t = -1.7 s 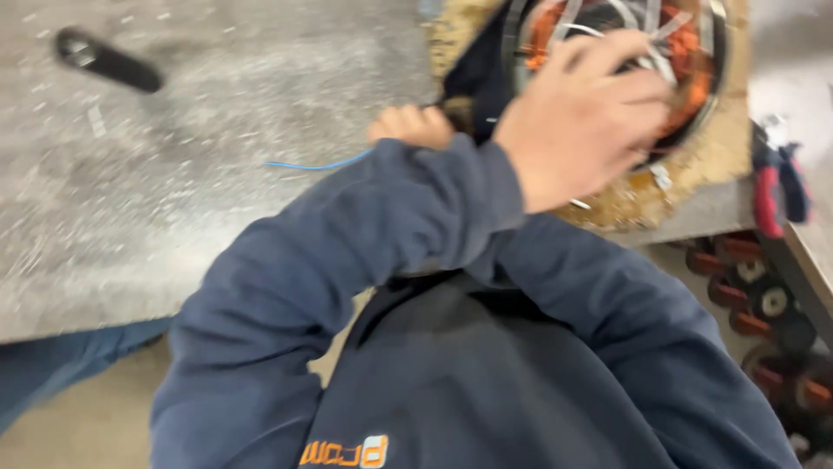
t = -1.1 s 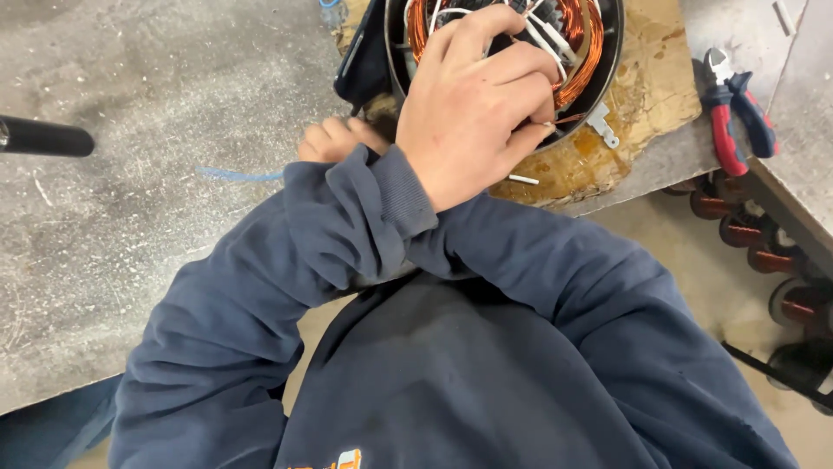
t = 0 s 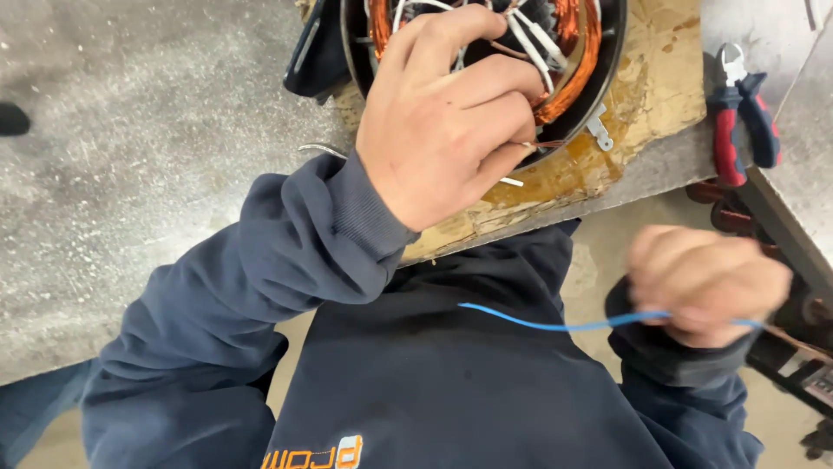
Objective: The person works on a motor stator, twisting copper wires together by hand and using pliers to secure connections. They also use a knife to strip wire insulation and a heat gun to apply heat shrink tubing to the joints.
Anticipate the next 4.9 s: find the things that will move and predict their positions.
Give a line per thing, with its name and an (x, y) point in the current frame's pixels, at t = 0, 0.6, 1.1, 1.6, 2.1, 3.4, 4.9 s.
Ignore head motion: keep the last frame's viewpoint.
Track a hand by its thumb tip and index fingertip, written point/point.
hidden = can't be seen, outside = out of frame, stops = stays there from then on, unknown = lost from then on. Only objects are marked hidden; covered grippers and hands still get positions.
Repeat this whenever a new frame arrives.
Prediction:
blue insulated wire: (612, 322) (521, 199) (524, 210) (542, 205) (555, 209) (497, 189) (447, 147)
left hand: (505, 133)/(504, 134) (503, 144)/(501, 134) (499, 145)/(499, 137) (500, 148)/(503, 135) (508, 154)/(509, 141) (472, 157)/(480, 139) (450, 156)/(425, 102)
right hand: (665, 329)/(648, 311) (522, 174)/(559, 153) (530, 159)/(548, 161) (539, 161)/(555, 148) (542, 157)/(553, 153) (517, 135)/(481, 144) (475, 121)/(446, 105)

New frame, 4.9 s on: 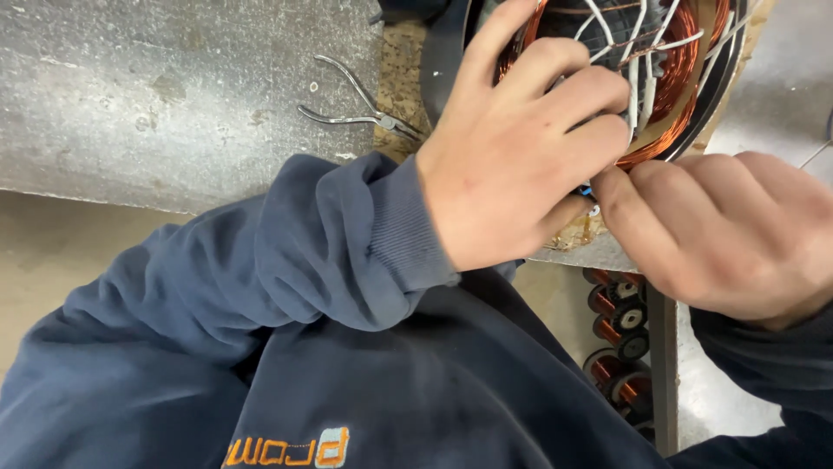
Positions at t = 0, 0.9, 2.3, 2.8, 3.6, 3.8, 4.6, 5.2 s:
blue insulated wire: (587, 191) (609, 186) hidden (597, 176) (595, 183) (592, 186) hidden hidden
left hand: (574, 198)/(612, 144) (582, 183)/(597, 168) (575, 177)/(599, 152) (576, 175)/(591, 156) (581, 185)/(593, 164) (578, 182)/(591, 164) (566, 180)/(595, 161) (568, 188)/(595, 167)
right hand: (630, 185)/(617, 155) (636, 191)/(641, 169) (612, 174)/(620, 167) (609, 172)/(609, 185) (637, 201)/(614, 169) (642, 203)/(613, 170) (624, 182)/(618, 177) (617, 189)/(631, 172)

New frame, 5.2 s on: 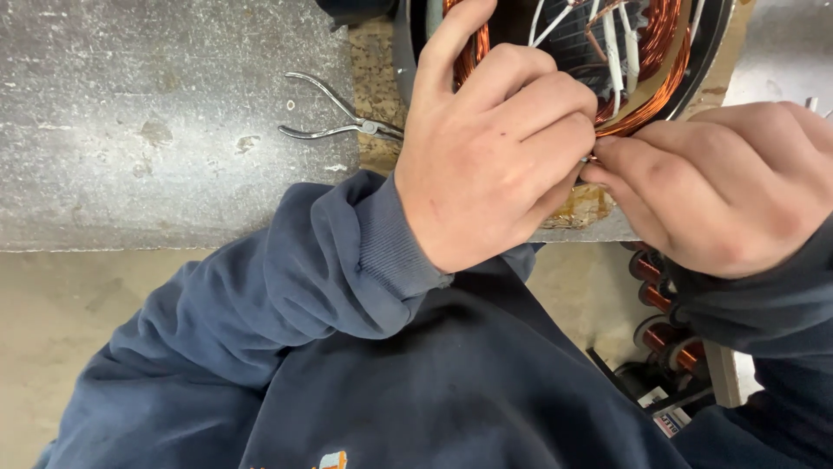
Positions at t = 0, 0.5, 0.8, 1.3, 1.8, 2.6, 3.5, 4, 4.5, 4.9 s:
left hand: (546, 166)/(569, 141) (557, 160)/(579, 145) (548, 175)/(581, 151) (567, 173)/(582, 154) (562, 185)/(580, 162) (566, 182)/(582, 167) (567, 188)/(590, 172) (582, 188)/(606, 170) (592, 195)/(613, 184) (595, 207)/(619, 192)
right hand: (605, 158)/(616, 138) (613, 157)/(620, 153) (661, 164)/(644, 140) (651, 171)/(607, 169) (605, 192)/(611, 177) (604, 210)/(633, 153) (650, 187)/(620, 158) (630, 196)/(608, 208) (669, 200)/(644, 168) (632, 224)/(634, 203)

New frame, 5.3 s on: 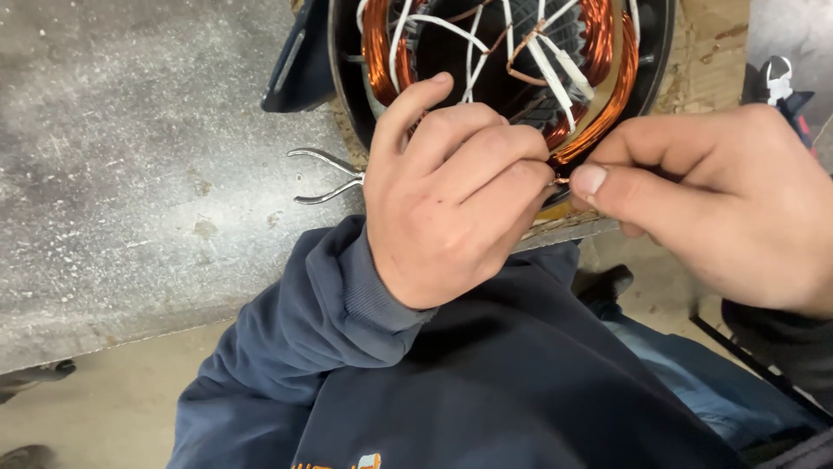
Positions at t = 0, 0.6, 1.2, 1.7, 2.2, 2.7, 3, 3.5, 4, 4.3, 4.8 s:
left hand: (534, 182)/(544, 167) (541, 190)/(549, 173) (558, 198)/(561, 187) (548, 205)/(563, 188) (542, 208)/(558, 192) (545, 200)/(560, 198) (555, 198)/(556, 199) (543, 201)/(559, 196) (550, 200)/(558, 199) (541, 202)/(557, 198) (538, 201)/(551, 198)
right hand: (593, 191)/(592, 184) (632, 180)/(590, 159) (595, 211)/(602, 206) (626, 217)/(589, 185) (625, 197)/(607, 161) (578, 202)/(583, 197) (637, 204)/(638, 161) (629, 198)/(602, 161) (589, 209)/(597, 200) (646, 206)/(614, 165) (594, 234)/(600, 207)

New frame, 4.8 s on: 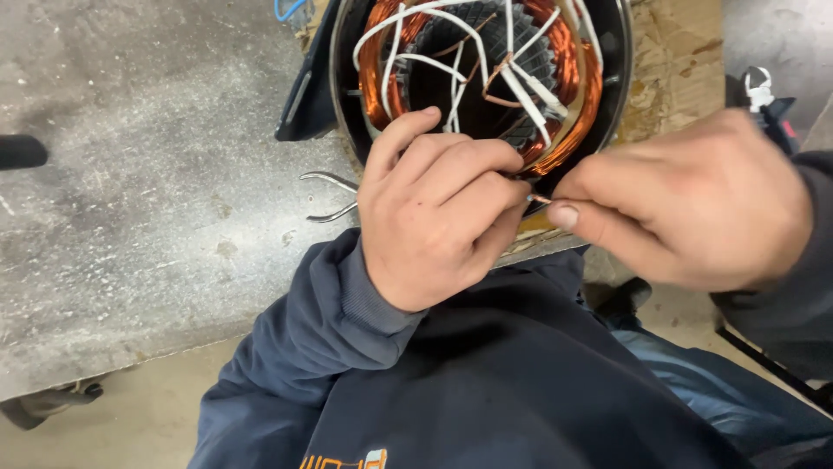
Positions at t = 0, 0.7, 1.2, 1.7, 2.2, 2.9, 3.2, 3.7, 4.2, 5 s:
blue insulated wire: hidden hidden hidden (529, 204) (527, 210) hidden hidden hidden hidden (461, 249)
left hand: (505, 196)/(512, 191) (499, 202)/(502, 187) (503, 198)/(506, 191) (514, 203)/(516, 200) (528, 215)/(533, 191) (503, 225)/(540, 201) (461, 266)/(523, 252) (506, 255)/(518, 225) (473, 256)/(508, 224) (459, 274)/(465, 237)
right hand: (564, 224)/(569, 199) (558, 189)/(545, 162) (586, 188)/(604, 206) (598, 184)/(572, 161) (600, 218)/(632, 206) (555, 217)/(558, 220) (541, 232)/(547, 233) (548, 221)/(549, 224) (543, 213)/(545, 216) (584, 248)/(588, 232)

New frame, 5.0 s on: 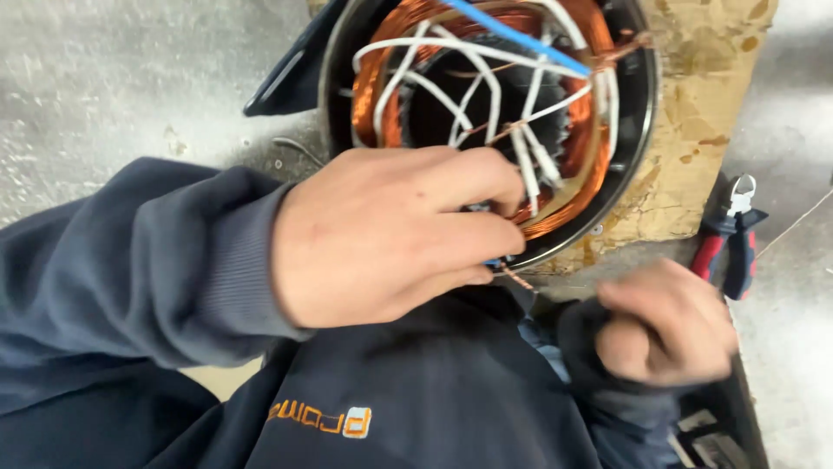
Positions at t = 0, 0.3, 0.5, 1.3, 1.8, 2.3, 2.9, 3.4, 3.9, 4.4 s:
red and navy side cutters: (729, 237) (729, 237) (729, 237) (729, 237) (729, 237) (729, 237) (729, 237) (713, 223) outside (587, 291)
left hand: (478, 291)/(505, 253) (481, 269)/(480, 246) (488, 250)/(478, 238) (453, 216)/(455, 187) (476, 228)/(469, 198) (482, 215)/(485, 198) (491, 226)/(504, 213) (489, 269)/(507, 239) (461, 270)/(457, 262) (463, 264)/(453, 257)
right hand: (596, 290)/(604, 274) (564, 282)/(533, 267) (581, 270)/(557, 250) (531, 262)/(562, 212) (570, 252)/(561, 226) (593, 266)/(571, 266) (579, 268)/(575, 283) (702, 235)/(743, 222) (793, 292)/(817, 255) (574, 259)/(618, 241)

